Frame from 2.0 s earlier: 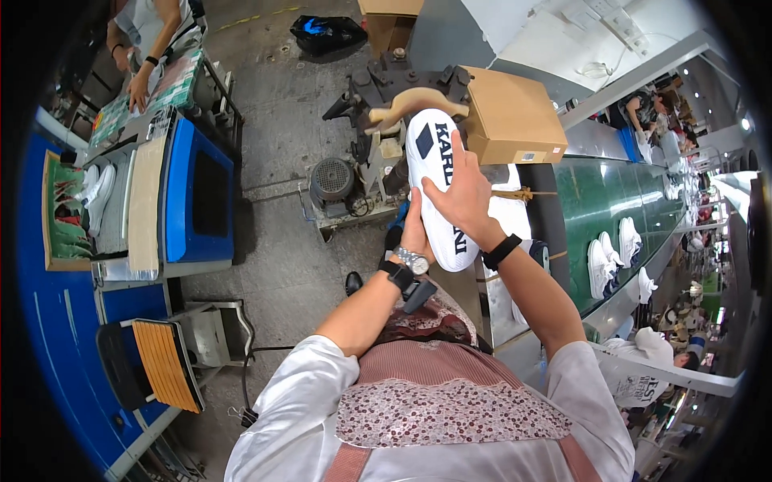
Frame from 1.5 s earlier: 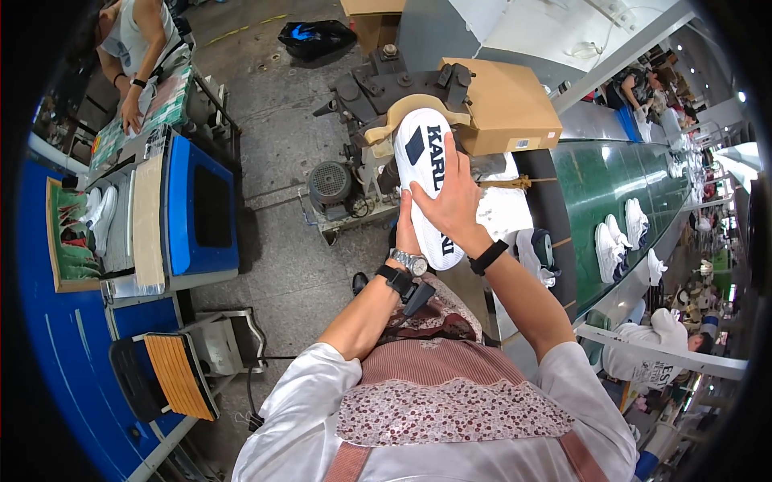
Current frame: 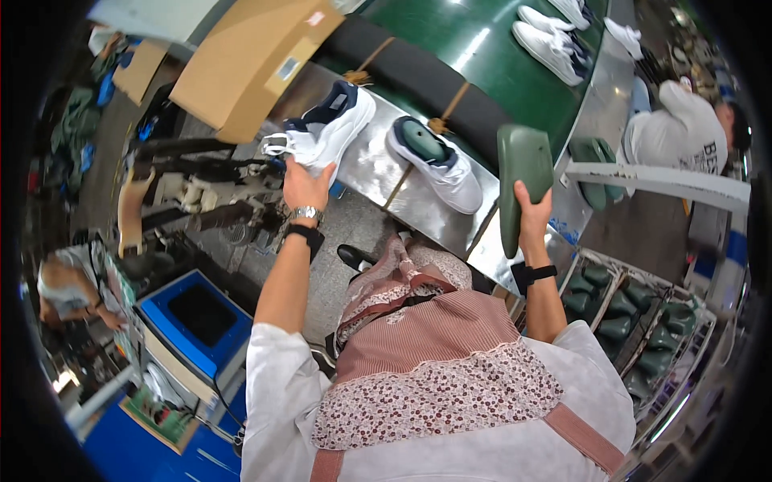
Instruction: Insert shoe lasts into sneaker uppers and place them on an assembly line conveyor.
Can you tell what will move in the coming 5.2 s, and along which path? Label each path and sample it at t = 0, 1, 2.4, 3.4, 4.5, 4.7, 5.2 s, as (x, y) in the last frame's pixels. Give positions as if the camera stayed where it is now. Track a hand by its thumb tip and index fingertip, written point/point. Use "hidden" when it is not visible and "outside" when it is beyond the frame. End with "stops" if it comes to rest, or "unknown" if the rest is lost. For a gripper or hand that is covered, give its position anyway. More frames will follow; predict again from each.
white sneaker with navy lining: (323, 129) (300, 163) (300, 163) (300, 163) (300, 163) (475, 125) (524, 106)
white sneaker with navy lining: (438, 167) (385, 211) (222, 230) (268, 332) (398, 149) (444, 174) (461, 161)
green shoe last: (523, 181) (513, 231) stops
green shoe last: (422, 141) (313, 182) hidden (199, 262) (547, 239) stops
left hand: (332, 166)/(296, 159) (347, 237)/(332, 225) (218, 239)/(236, 205) (263, 351)/(263, 324) (392, 160)/(384, 126) (420, 189)/(432, 132) (435, 157)/(469, 113)
right hand: (519, 182)/(533, 174) (406, 160)/(367, 169) (216, 262)/(175, 220) (200, 260)/(201, 231) (527, 219)/(545, 204) (523, 162)/(539, 135) (528, 133)/(541, 118)

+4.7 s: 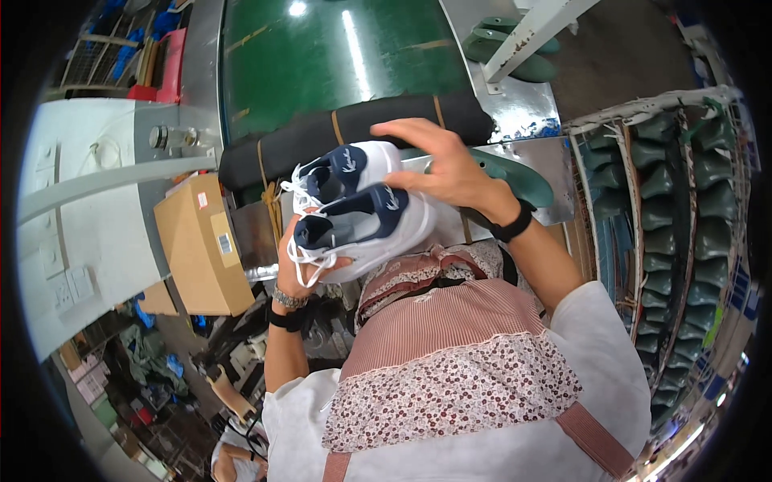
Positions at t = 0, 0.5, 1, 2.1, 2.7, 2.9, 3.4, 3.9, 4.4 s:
white sneaker with navy lining: (344, 172) (323, 153) (356, 103) (346, 24) stops
white sneaker with navy lining: (362, 231) (351, 221) (348, 161) (368, 56) stops
green shoe last: (471, 201) (471, 201) (471, 201) (502, 225) (589, 283) (598, 256) hidden hidden hidden
green shoe last: (513, 178) (513, 178) (513, 178) (516, 183) (613, 272) (615, 251) hidden hidden hidden
left hand: (353, 264)/(323, 214) (331, 247)/(324, 179) (333, 179)/(332, 126) (490, 181)/(478, 168) (576, 275)/(591, 240) (599, 257)/(612, 231) (446, 317)/(433, 308) (342, 450)/(347, 456) (325, 459)/(335, 465)
right hand: (390, 179)/(383, 133) (359, 162)/(361, 127) (386, 162)/(395, 136) (473, 227)/(507, 234) (575, 295)/(584, 278) (614, 258)/(605, 251) (624, 205)/(623, 210) (501, 248)/(505, 225) (470, 287)/(467, 264)

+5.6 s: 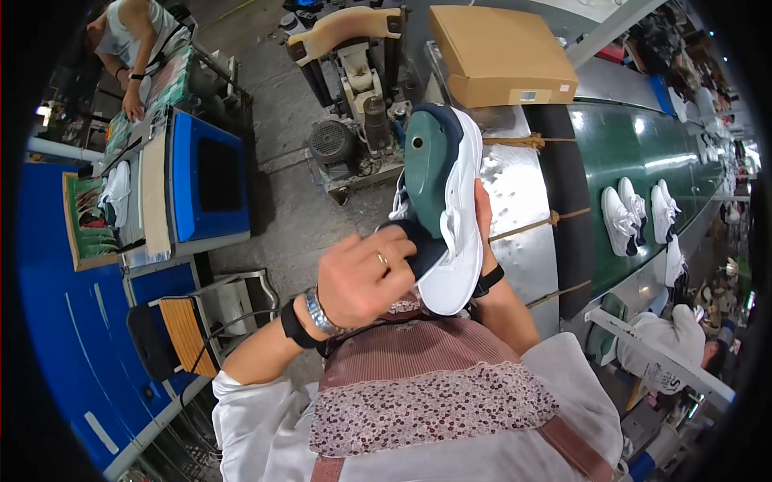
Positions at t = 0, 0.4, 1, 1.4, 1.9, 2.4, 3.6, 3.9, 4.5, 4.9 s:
white sneaker with navy lining: (444, 211) (430, 201) (417, 130) (389, 121) (394, 135) (394, 136) (484, 167) (510, 187) (517, 185) (517, 185)
green shoe last: (426, 169) (423, 163) (359, 96) hidden hidden hidden (571, 221) (543, 267) (555, 268) (546, 263)
left hand: (391, 272)/(386, 272) (401, 290)/(396, 295) (387, 161)/(386, 144) (360, 130)/(381, 130) (383, 151)/(390, 138) (386, 162)/(385, 146) (470, 199)/(474, 161) (520, 225)/(529, 213) (220, 144)/(209, 140) (146, 165)/(134, 178)
right hand: (471, 176)/(438, 175) (474, 168)/(424, 157) (398, 108)/(433, 91) (357, 107)/(398, 73) (372, 125)/(407, 92) (373, 133)/(417, 96) (541, 246)/(583, 231) (533, 274)/(559, 275) (536, 286)/(558, 286) (468, 282)/(496, 273)

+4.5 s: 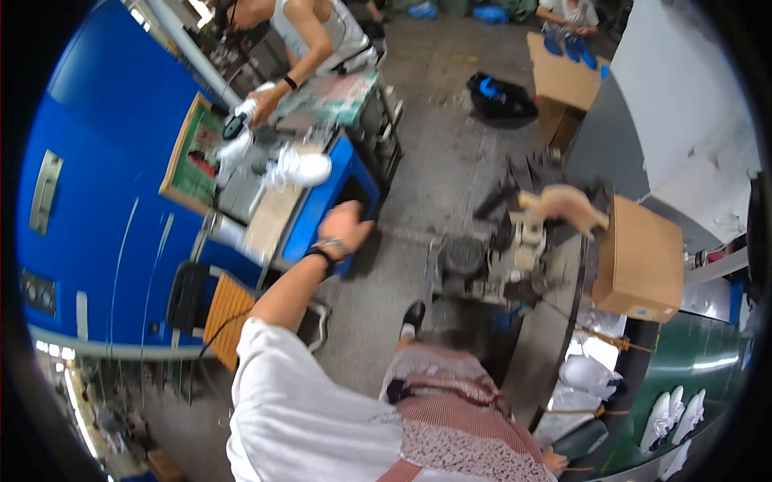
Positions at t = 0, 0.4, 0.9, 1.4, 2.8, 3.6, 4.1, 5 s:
white sneaker with navy lining: (297, 167) (292, 180) (305, 196) (553, 387) (538, 335) (509, 375) (430, 405) (566, 403)
green shoe last: hidden (267, 178) (270, 181) (526, 321) hidden hidden (526, 342) (565, 460)
left hand: (368, 222)/(357, 210) (275, 177)/(256, 178) (304, 189)/(295, 188) (520, 363)/(505, 355) (508, 298)/(529, 296) (470, 332)/(496, 328) (404, 395)/(425, 370) (554, 397)/(581, 368)
right hand: (552, 451)/(570, 457) (507, 435)/(531, 436) (502, 415)/(523, 410) (562, 355)/(524, 343) (513, 321)/(566, 285) (499, 381)/(557, 358) (537, 330)/(524, 303) (543, 463)/(559, 466)

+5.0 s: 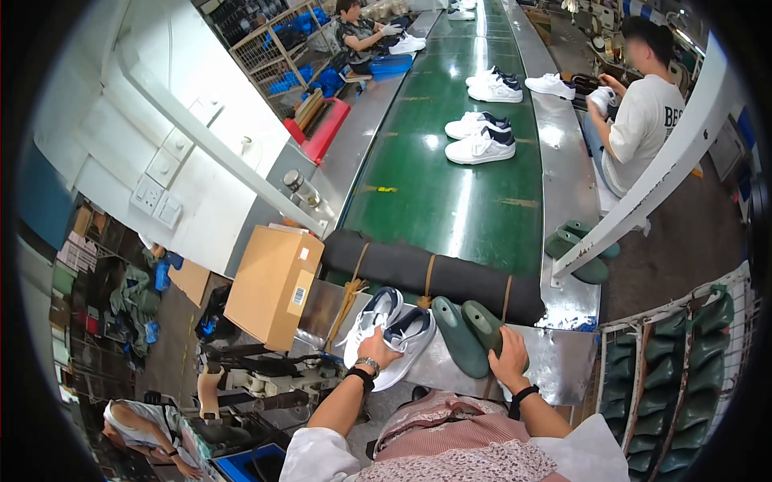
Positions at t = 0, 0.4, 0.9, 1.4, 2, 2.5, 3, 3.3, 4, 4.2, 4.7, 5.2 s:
white sneaker with navy lining: (372, 325) (397, 302) (409, 283) (433, 250) (468, 207) (466, 201) stops
green shoe last: (458, 337) (458, 337) (458, 337) (458, 337) (458, 337) (458, 337) (485, 389) (530, 460) hidden hidden hidden hidden
white sneaker with navy lining: (404, 347) (403, 340) (405, 332) (417, 283) (459, 239) (465, 232) stops
green shoe last: (487, 330) (504, 342) (504, 342) (504, 342) (497, 341) (498, 348) (491, 360) (543, 437) hidden hidden hidden hidden
left hand: (401, 356)/(377, 325) (381, 354)/(378, 320) (383, 330)/(398, 299) (399, 290)/(412, 260) (442, 234)/(458, 203) (486, 328)/(489, 318) (476, 360)/(480, 353) (523, 445)/(548, 416) (544, 472)/(559, 460) (466, 462)/(467, 452) outside outside
right hand: (492, 351)/(502, 329) (447, 315)/(458, 280) (435, 303)/(441, 285) (437, 298)/(453, 280) (441, 332)/(453, 321) (454, 373)/(467, 360) (453, 387)/(482, 403) (509, 464)/(523, 456) (609, 446)/(605, 448) (615, 440)/(614, 441) (497, 437)/(512, 420) (417, 454)/(421, 438)

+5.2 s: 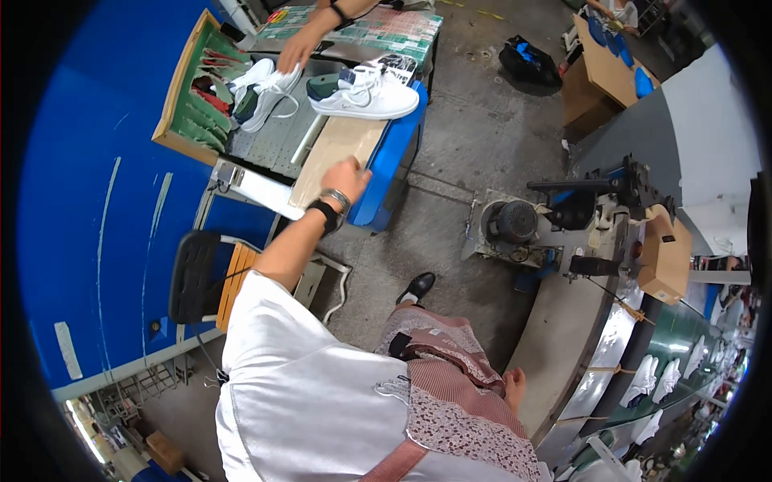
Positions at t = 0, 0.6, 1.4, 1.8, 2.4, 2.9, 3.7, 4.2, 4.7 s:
white sneaker with navy lining: (364, 95) (358, 91) (587, 374) (616, 337) (624, 294) (619, 298) (607, 335) (507, 349) (593, 337)
green shoe last: (323, 87) (449, 177) (581, 308) (617, 285) hidden hidden (637, 305) (583, 265) (619, 377)
left hand: (369, 172)/(356, 171) (333, 72)/(326, 76) (593, 366)/(591, 359) (597, 328)/(602, 314) (600, 289)/(604, 281) (593, 293)/(596, 292) (604, 335)/(602, 331) (491, 356)/(489, 336) (581, 347)/(590, 313)
right hand: (507, 372)/(516, 367) (482, 406)/(487, 409) (597, 359)/(575, 340) (639, 334)/(645, 313) (634, 282)/(660, 263) (627, 291)/(652, 277) (631, 346)/(641, 328) (624, 295)/(610, 284) (624, 381)/(621, 373)

